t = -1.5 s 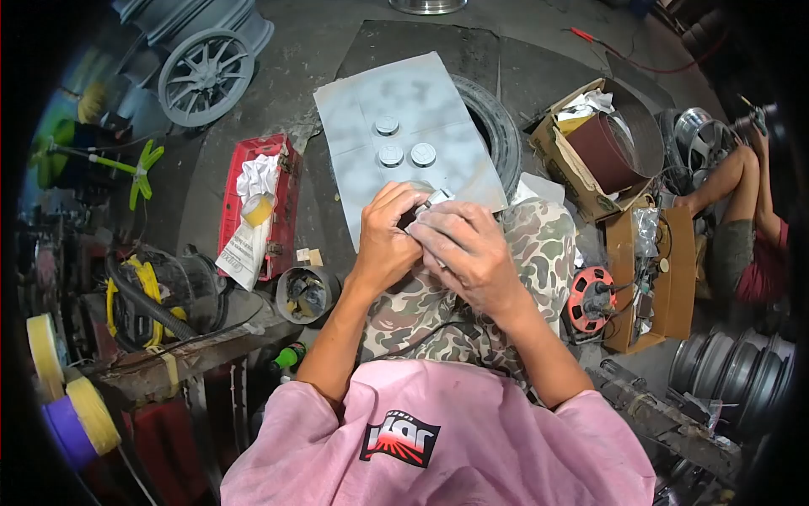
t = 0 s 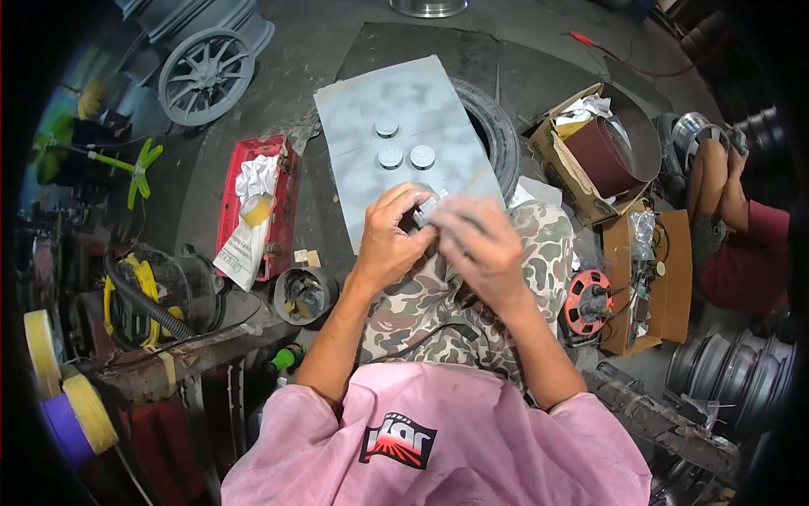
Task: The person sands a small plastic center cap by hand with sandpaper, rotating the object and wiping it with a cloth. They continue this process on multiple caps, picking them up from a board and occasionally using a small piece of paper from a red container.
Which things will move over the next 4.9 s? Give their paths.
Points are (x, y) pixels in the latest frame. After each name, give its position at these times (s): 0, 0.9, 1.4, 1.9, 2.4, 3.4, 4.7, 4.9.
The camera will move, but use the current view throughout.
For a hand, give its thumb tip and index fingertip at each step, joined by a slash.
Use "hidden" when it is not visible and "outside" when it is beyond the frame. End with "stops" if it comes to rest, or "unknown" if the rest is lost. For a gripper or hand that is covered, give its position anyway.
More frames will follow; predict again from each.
round gray plastic center cap: (423, 211) (435, 209) (428, 214) (429, 215) (417, 200) (414, 220) (423, 230) (425, 232)
folded piece of sandpaper: (444, 206) (460, 207) (456, 206) (454, 209) (487, 213) (462, 221) (442, 213) (444, 216)
left hand: (441, 221)/(429, 204) (444, 220)/(432, 202) (444, 222)/(435, 208) (444, 224)/(433, 209) (434, 203)/(425, 195) (424, 248)/(412, 192) (416, 258)/(427, 204) (416, 260)/(421, 207)
right hand: (446, 234)/(439, 212) (465, 207)/(460, 192) (447, 227)/(443, 206) (449, 226)/(446, 208) (457, 231)/(459, 215) (451, 226)/(454, 222) (437, 217)/(443, 205) (445, 227)/(438, 203)

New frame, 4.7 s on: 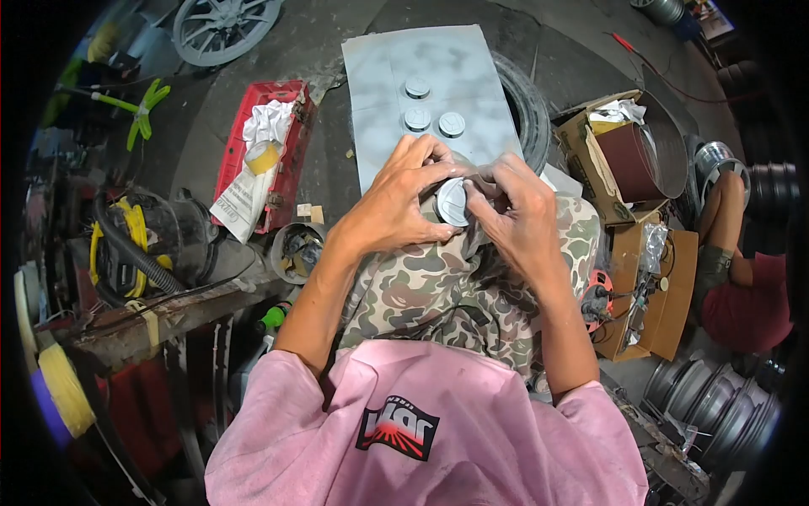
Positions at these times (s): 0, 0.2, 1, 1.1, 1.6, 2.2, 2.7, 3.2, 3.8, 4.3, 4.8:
round gray plastic center cap: (458, 202) (460, 206) (460, 207) (460, 206) (451, 199) (452, 201) (456, 202) (443, 189) (449, 199) stops
folded piece of sandpaper: (484, 188) (487, 193) (471, 194) (485, 193) (496, 207) (486, 199) (494, 203) (498, 192) (486, 203) (487, 211) (484, 195)
left hand: (445, 232)/(467, 176) (445, 234)/(459, 178) (442, 235)/(463, 182) (443, 235)/(464, 181) (456, 234)/(455, 169) (445, 229)/(458, 173) (444, 231)/(461, 175) (463, 219)/(434, 163) (458, 220)/(445, 176) (451, 224)/(441, 174) (458, 225)/(447, 176)
right hand: (478, 192)/(487, 180) (485, 204)/(483, 177) (474, 211)/(470, 192) (482, 210)/(483, 188) (482, 210)/(497, 217) (473, 199)/(484, 193) (481, 209)/(491, 194) (488, 195)/(498, 195) (473, 200)/(491, 203) (473, 209)/(492, 210) (476, 202)/(486, 186)

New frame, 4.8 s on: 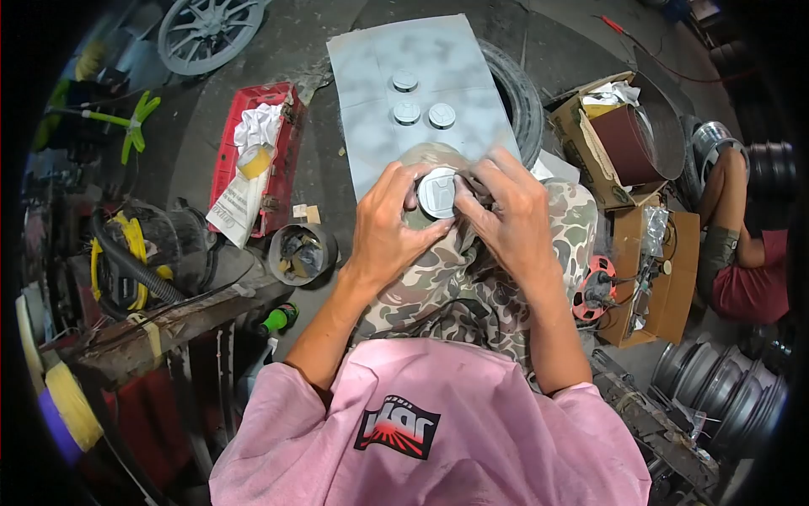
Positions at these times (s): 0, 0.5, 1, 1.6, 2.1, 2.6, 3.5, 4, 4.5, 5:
round gray plastic center cap: (440, 194) (442, 192) (444, 193) (439, 187) (442, 186) (442, 186) (442, 188) (449, 194) (452, 196) (458, 195)
folded piece of sandpaper: (473, 186) (477, 215) (446, 214) (489, 211) (485, 203) (479, 229) (484, 203) (488, 199) (475, 190) (486, 204)
left hand: (449, 218)/(434, 169) (437, 221)/(438, 165) (440, 222)/(441, 169) (444, 220)/(419, 167) (465, 239)/(457, 217) (459, 254)/(469, 222) (448, 217)/(435, 158) (446, 219)/(448, 166) (446, 225)/(454, 166) (454, 220)/(458, 169)
right hand: (466, 194)/(475, 176) (478, 234)/(471, 207) (441, 237)/(440, 208) (496, 205)/(487, 209) (489, 234)/(483, 218) (481, 246)/(479, 239) (476, 197)/(480, 200) (479, 197)/(488, 191) (465, 189)/(463, 175) (477, 201)/(483, 200)

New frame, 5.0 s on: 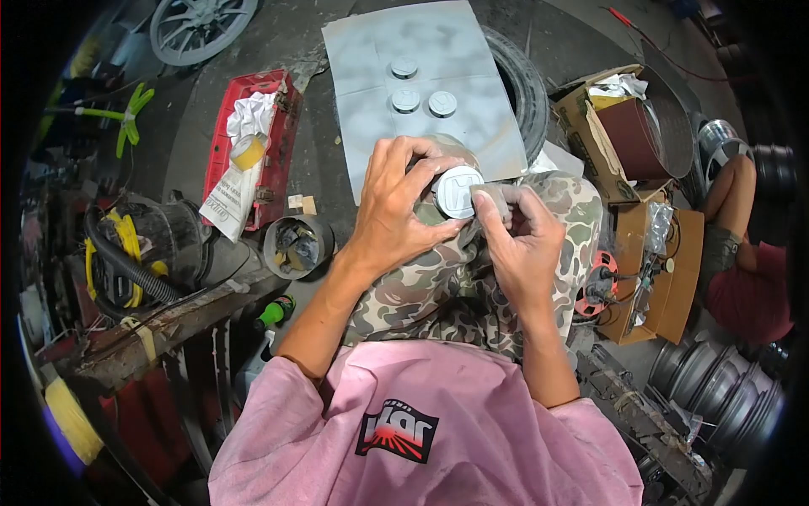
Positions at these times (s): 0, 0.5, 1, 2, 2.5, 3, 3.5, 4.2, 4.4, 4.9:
folded piece of sandpaper: (489, 201) (489, 210) (486, 198) (489, 192) (471, 203) (475, 227) (485, 211) (474, 208) (475, 207) (476, 216)
left hand: (454, 218)/(460, 164) (451, 213)/(454, 164) (454, 216)/(454, 167) (458, 214)/(455, 168) (456, 210)/(447, 167) stops
right hand: (479, 198)/(486, 196) (477, 203)/(492, 202) (478, 198)/(490, 197) (476, 191)/(487, 190) (459, 201)/(471, 194) (460, 218)/(473, 214) (469, 211)/(484, 202) (462, 202)/(471, 195) (466, 201)/(476, 198) (464, 215)/(474, 207)

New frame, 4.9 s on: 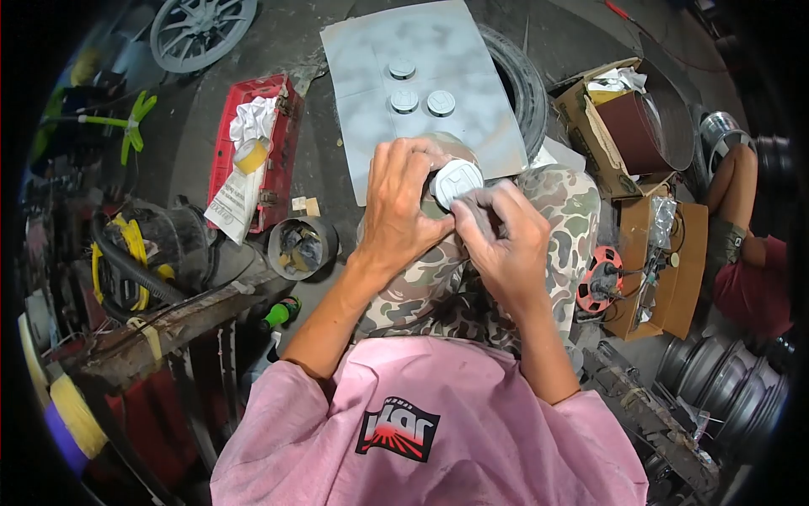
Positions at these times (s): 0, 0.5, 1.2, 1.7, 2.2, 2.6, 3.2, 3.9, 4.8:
round gray plastic center cap: (458, 183) (460, 185) (456, 185) (457, 187) (456, 186) (458, 188) (449, 186) (440, 180) (440, 180)
folded piece of sandpaper: (473, 211) (467, 220) (498, 192) (495, 201) (484, 192) (485, 188) (510, 174) (518, 166) (518, 162)
small flat beige block: (312, 206) (312, 206) (312, 206) (312, 206) (312, 206) (312, 206) (312, 206) hidden (331, 170)
left hand: (456, 202)/(444, 159) (450, 198)/(443, 163) (461, 207)/(444, 162) (453, 215)/(463, 159) (447, 218)/(466, 159) (452, 219)/(461, 163) (469, 212)/(446, 159) (332, 146)/(330, 148) (326, 167)/(323, 167)
right hand: (461, 210)/(470, 202) (454, 213)/(465, 206) (487, 184)/(497, 188) (486, 199)/(494, 185) (482, 195)/(481, 180) (477, 191)/(479, 179) (502, 182)/(526, 181) (508, 164)/(519, 157) (505, 159)/(514, 151)

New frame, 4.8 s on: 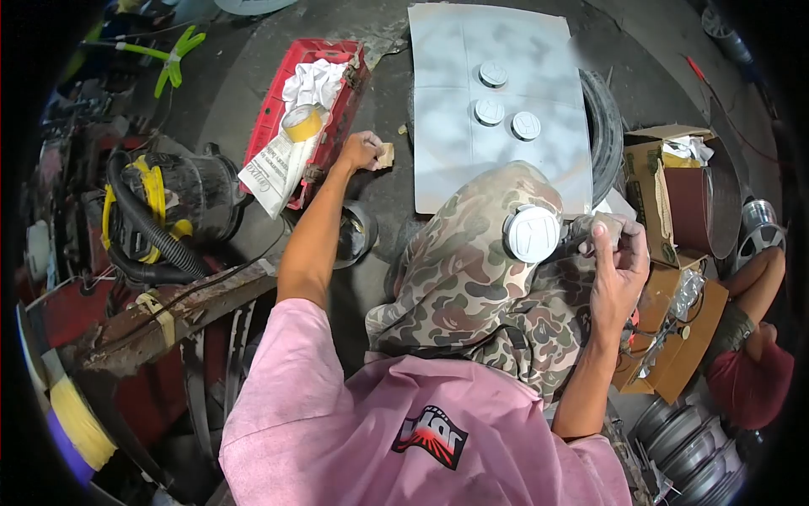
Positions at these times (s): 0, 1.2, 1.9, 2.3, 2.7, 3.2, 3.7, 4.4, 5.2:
folded piece of sandpaper: (604, 231) (421, 117) (563, 247) (582, 276) (576, 316) (556, 258) (533, 268) (521, 265) (555, 249)
small flat beige block: (384, 156) (377, 137) (551, 253) (570, 279) hidden hidden hidden hidden hidden
left hand: (382, 152)/(378, 151) (354, 134)/(358, 123) (537, 270)/(547, 236) (560, 283)/(569, 274) (555, 304)/(558, 296) (530, 271)/(552, 204) (522, 258)/(554, 206) stops
right hand: (595, 226)/(603, 219) (439, 109)/(446, 102) (569, 248)/(575, 217) (573, 289)/(591, 261) (553, 314)/(555, 298) (548, 277)/(564, 241) (526, 281)/(544, 250) (517, 286)/(531, 252) (552, 259)/(566, 227)

